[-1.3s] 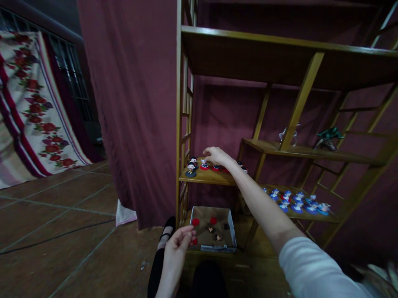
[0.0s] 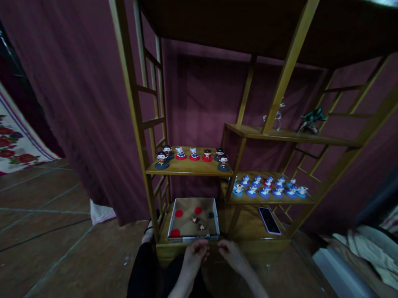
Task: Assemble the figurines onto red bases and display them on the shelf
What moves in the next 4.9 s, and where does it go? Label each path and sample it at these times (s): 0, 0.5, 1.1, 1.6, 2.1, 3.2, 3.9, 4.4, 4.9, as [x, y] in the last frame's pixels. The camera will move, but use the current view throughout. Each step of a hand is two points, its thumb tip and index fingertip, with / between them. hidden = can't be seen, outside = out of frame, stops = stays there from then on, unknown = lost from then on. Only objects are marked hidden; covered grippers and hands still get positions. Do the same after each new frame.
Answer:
round red base: [198, 210] [198, 210] [198, 210] [197, 211] [201, 215] [197, 234] [196, 233] [196, 237] [197, 243]
small black-haired figurine in red: [211, 214] [211, 214] [211, 214] hidden hidden [212, 215] [206, 225] [202, 233] [201, 236]
left hand: [209, 246]/[208, 244] [208, 244]/[207, 244] [203, 240]/[205, 239] [205, 238]/[205, 240] [197, 234]/[198, 233] [195, 234]/[193, 234] [194, 234]/[193, 233] [195, 238]/[195, 236] [195, 240]/[195, 242]
right hand: [221, 250]/[216, 249] [218, 245]/[214, 244] [209, 222]/[205, 221] [198, 214]/[199, 208] [202, 211]/[201, 211] [209, 218]/[205, 216] [206, 226]/[204, 222] [201, 234]/[200, 230] [201, 237]/[201, 233]

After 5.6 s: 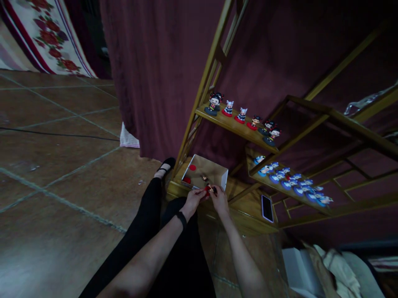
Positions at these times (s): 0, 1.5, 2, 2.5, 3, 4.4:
round red base: [207, 190] [205, 193] [212, 192] [213, 194] [214, 193] [207, 200]
right hand: [212, 191]/[210, 186] [209, 195]/[210, 190] [209, 194]/[212, 189] [215, 202]/[215, 193] [214, 198]/[216, 192] unknown

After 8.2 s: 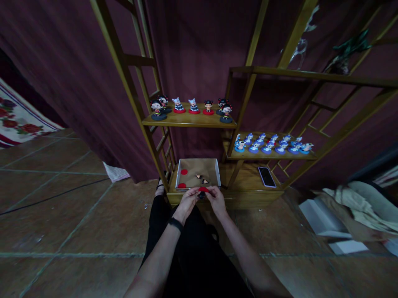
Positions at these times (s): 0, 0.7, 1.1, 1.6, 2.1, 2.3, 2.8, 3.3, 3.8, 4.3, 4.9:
round red base: [203, 190] [205, 196] [205, 196] [204, 197] [204, 198] [204, 197] [204, 197] [203, 198] [202, 198] [200, 199] [199, 201]
right hand: [206, 193]/[206, 191] [206, 191]/[207, 190] [204, 191]/[205, 190] [204, 192]/[205, 190] [204, 193]/[204, 190] [204, 193]/[204, 190] [203, 193]/[203, 190] [204, 192]/[205, 190] [202, 192]/[202, 189] [199, 193]/[198, 189] [199, 196]/[198, 191]

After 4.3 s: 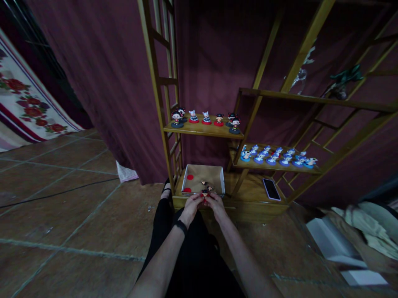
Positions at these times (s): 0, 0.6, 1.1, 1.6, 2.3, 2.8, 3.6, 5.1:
round red base: [205, 202] [204, 204] [204, 206] [211, 207] [217, 209] [214, 201] [213, 195] [216, 210]
small black-haired figurine in red: [205, 195] [203, 197] [204, 199] [211, 200] [217, 202] [211, 196] [212, 197] [217, 202]
left hand: [205, 198]/[205, 194] [204, 201]/[204, 197] [204, 204]/[204, 200] [210, 204]/[210, 200] [218, 205]/[218, 200] [212, 201]/[212, 197] [212, 201]/[211, 194] [217, 205]/[217, 205]
right hand: [205, 196]/[204, 192] [204, 199]/[204, 195] [203, 203]/[202, 199] [212, 202]/[211, 200] [218, 203]/[217, 200] [214, 198]/[213, 194] [215, 200]/[215, 192] [218, 205]/[219, 204]

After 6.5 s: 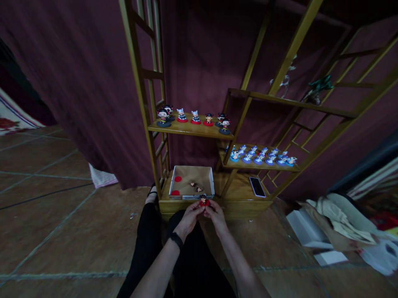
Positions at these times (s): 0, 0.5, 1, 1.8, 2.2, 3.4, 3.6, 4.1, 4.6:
small black-haired figurine in red: [203, 200] [206, 201] [206, 201] [210, 203] [211, 204] [212, 207] [211, 205] [208, 203] [205, 202]
left hand: [205, 208]/[206, 201] [206, 207]/[205, 201] [207, 210]/[207, 204] [211, 211]/[207, 203] [211, 212]/[207, 203] [210, 215]/[209, 205] [211, 212]/[209, 204] [208, 209]/[210, 206] [206, 209]/[207, 205]

